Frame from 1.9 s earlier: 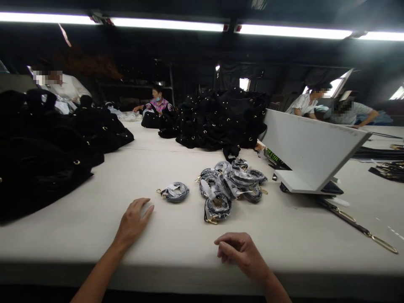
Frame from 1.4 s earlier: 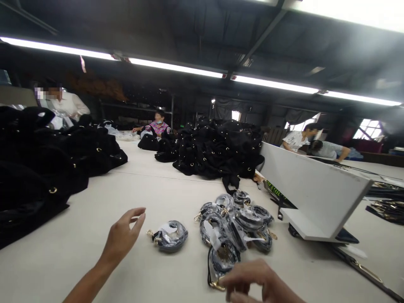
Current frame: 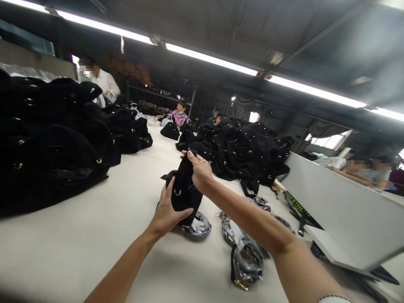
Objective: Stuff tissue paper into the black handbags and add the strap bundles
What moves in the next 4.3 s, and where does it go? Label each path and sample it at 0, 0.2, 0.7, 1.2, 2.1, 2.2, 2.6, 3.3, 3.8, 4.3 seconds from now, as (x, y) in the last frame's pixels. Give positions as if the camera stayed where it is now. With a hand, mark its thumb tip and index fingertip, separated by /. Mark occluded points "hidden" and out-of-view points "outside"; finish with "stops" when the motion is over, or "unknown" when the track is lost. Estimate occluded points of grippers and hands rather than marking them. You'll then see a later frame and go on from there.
black handbag with gold rings: (183, 192) (183, 207) (177, 223) (181, 240) (167, 229) (165, 223) (167, 211) (200, 239) (211, 268) (122, 179)
coiled strap bundle in plastic wrap: (197, 226) (197, 226) (196, 239) (233, 263) (212, 283) (211, 283) (214, 284) (223, 282) (226, 295) (223, 285)
left hand: (190, 206)/(173, 177) (178, 196)/(171, 187) (159, 211)/(160, 202) (165, 227)/(163, 215) (158, 235)/(143, 227) (155, 228)/(142, 221) (158, 217)/(150, 211) (187, 263)/(192, 254) (192, 288)/(210, 282) (110, 182)/(99, 176)
right hand: (187, 151)/(184, 153) (171, 181)/(168, 173) (199, 239)/(200, 228) (241, 254)/(239, 247) (224, 273)/(214, 251) (225, 273)/(215, 251) (226, 274)/(217, 252) (231, 255)/(219, 240) (232, 277)/(224, 273) (227, 271)/(214, 253)

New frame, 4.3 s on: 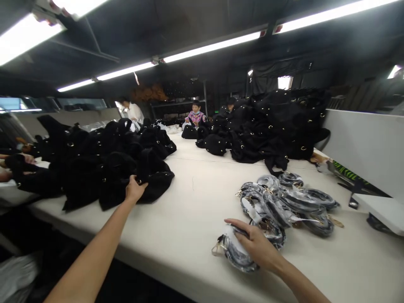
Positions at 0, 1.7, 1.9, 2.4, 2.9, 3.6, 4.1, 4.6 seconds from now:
black handbag with gold rings: (153, 178) (157, 171) stops
black handbag with gold rings: (215, 145) (215, 145) (218, 144) (209, 151) (183, 216) (182, 212) (200, 225) (201, 235)
coiled strap bundle in plastic wrap: (240, 248) hidden hidden hidden (238, 241) (243, 257) (274, 210) (227, 225)
left hand: (147, 181)/(139, 178) (229, 150)/(229, 140) (230, 147)/(226, 142) (206, 157)/(204, 158) (161, 217)/(164, 217) (181, 206)/(173, 185) (180, 225)/(172, 231) (192, 224)/(185, 237)

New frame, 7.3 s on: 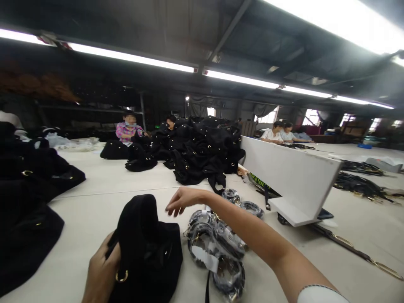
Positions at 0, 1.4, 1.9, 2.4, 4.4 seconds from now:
black handbag with gold rings: (145, 252) (133, 285) stops

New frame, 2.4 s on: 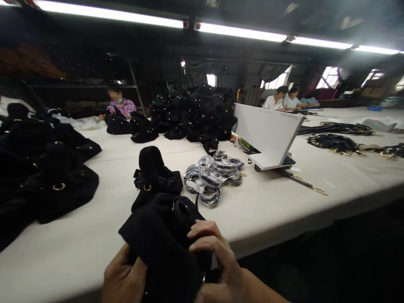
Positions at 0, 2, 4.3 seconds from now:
black handbag with gold rings: (165, 248) (195, 222) hidden
left hand: (156, 243)/(150, 239) (170, 229)/(172, 230) unknown

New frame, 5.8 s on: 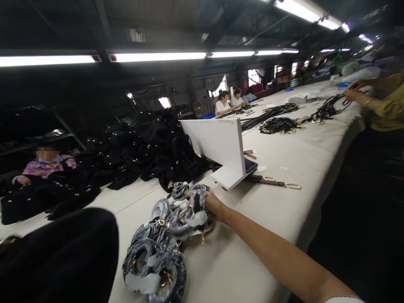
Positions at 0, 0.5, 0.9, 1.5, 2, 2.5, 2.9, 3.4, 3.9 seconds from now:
black handbag with gold rings: hidden hidden hidden hidden (166, 139) outside outside outside outside
coiled strap bundle in plastic wrap: (199, 200) (204, 227) (206, 208) (165, 160) (146, 156) outside outside outside (77, 237)
right hand: (196, 203)/(194, 202) (194, 222)/(186, 216) (195, 196)/(198, 183) (154, 157)/(158, 156) (141, 153)/(143, 152) outside outside outside outside

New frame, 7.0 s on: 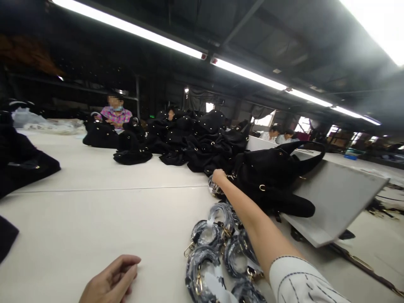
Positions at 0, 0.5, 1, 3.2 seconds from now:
black handbag with gold rings: (222, 167) (206, 173) (172, 186) (92, 254)
coiled strap bundle in plastic wrap: (215, 185) (211, 178) (203, 166) (156, 269)

